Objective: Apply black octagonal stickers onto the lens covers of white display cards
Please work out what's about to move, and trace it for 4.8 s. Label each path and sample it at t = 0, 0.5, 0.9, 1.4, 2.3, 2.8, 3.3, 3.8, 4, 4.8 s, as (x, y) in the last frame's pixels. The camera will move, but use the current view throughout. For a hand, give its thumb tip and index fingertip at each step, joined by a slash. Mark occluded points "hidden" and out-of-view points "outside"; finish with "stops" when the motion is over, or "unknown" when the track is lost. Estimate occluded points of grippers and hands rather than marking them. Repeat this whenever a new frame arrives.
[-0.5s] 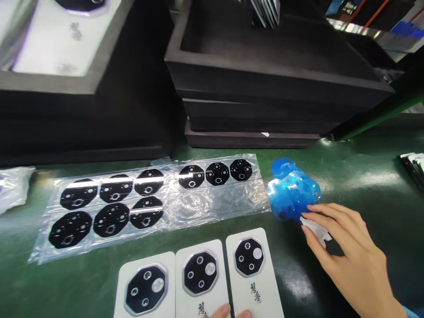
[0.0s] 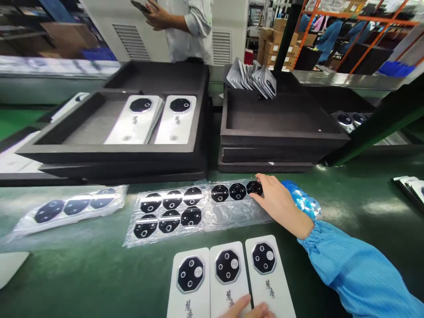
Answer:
black octagonal sticker: (254, 188) (254, 188) (254, 188) (252, 189) (273, 262) (270, 260) (265, 255) stops
right hand: (254, 190)/(252, 179) (255, 194)/(254, 183) (249, 191)/(252, 182) (248, 194)/(250, 186) (287, 255)/(269, 232) (273, 244)/(271, 247) (265, 242)/(264, 249) stops

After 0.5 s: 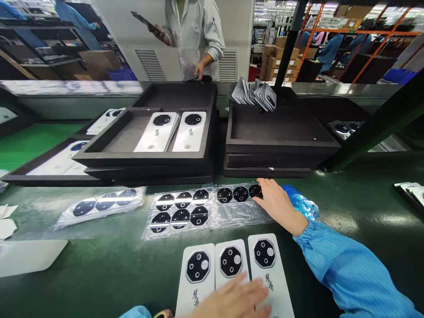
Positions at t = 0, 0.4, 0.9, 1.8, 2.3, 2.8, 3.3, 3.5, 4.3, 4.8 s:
black octagonal sticker: (255, 192) (255, 192) (253, 191) (269, 249) (268, 253) (265, 250) stops
left hand: (248, 313)/(265, 290) (224, 231)/(228, 222) (223, 233)/(230, 225) (266, 253)/(251, 259) (262, 279)/(264, 287) (260, 297)/(270, 280) (262, 297)/(270, 279) (262, 299)/(269, 281) (259, 300)/(269, 279) (258, 296)/(267, 275)
right hand: (256, 196)/(255, 186) (251, 193)/(254, 186) (250, 196)/(251, 188) (280, 243)/(265, 224) (271, 238)/(269, 241) (265, 239)/(264, 245) (266, 239)/(264, 245) (266, 239)/(264, 245) (267, 238)/(267, 245) (268, 238)/(268, 248)

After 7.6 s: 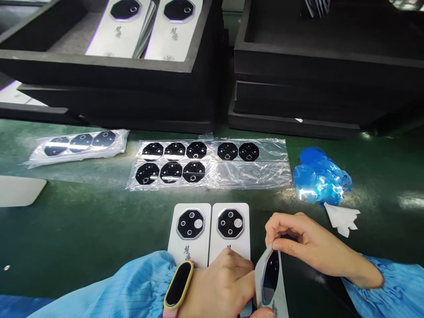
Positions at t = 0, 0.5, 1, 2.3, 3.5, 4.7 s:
black octagonal sticker: (270, 276) (269, 279) (268, 279) (284, 278) (282, 215) (274, 216)
white display card: (273, 300) (273, 302) (273, 303) (288, 299) (288, 253) (279, 256)
left hand: (269, 314)/(253, 313) (262, 294)/(249, 310) unknown
right hand: (268, 241)/(272, 250) (271, 251)/(278, 263) (265, 250)/(274, 258) (317, 263)/(285, 269) (293, 197)/(295, 204) (249, 151)/(249, 139)

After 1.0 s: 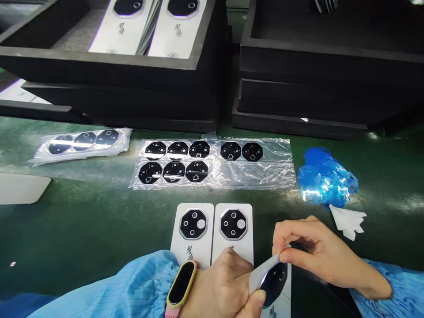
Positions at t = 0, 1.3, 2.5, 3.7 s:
black octagonal sticker: (274, 283) (291, 283) (287, 217) (279, 218)
white display card: (276, 306) (293, 303) (292, 255) (283, 259)
right hand: (270, 253)/(279, 261) (328, 270)/(292, 274) (299, 198)/(300, 206) (253, 151)/(253, 139)

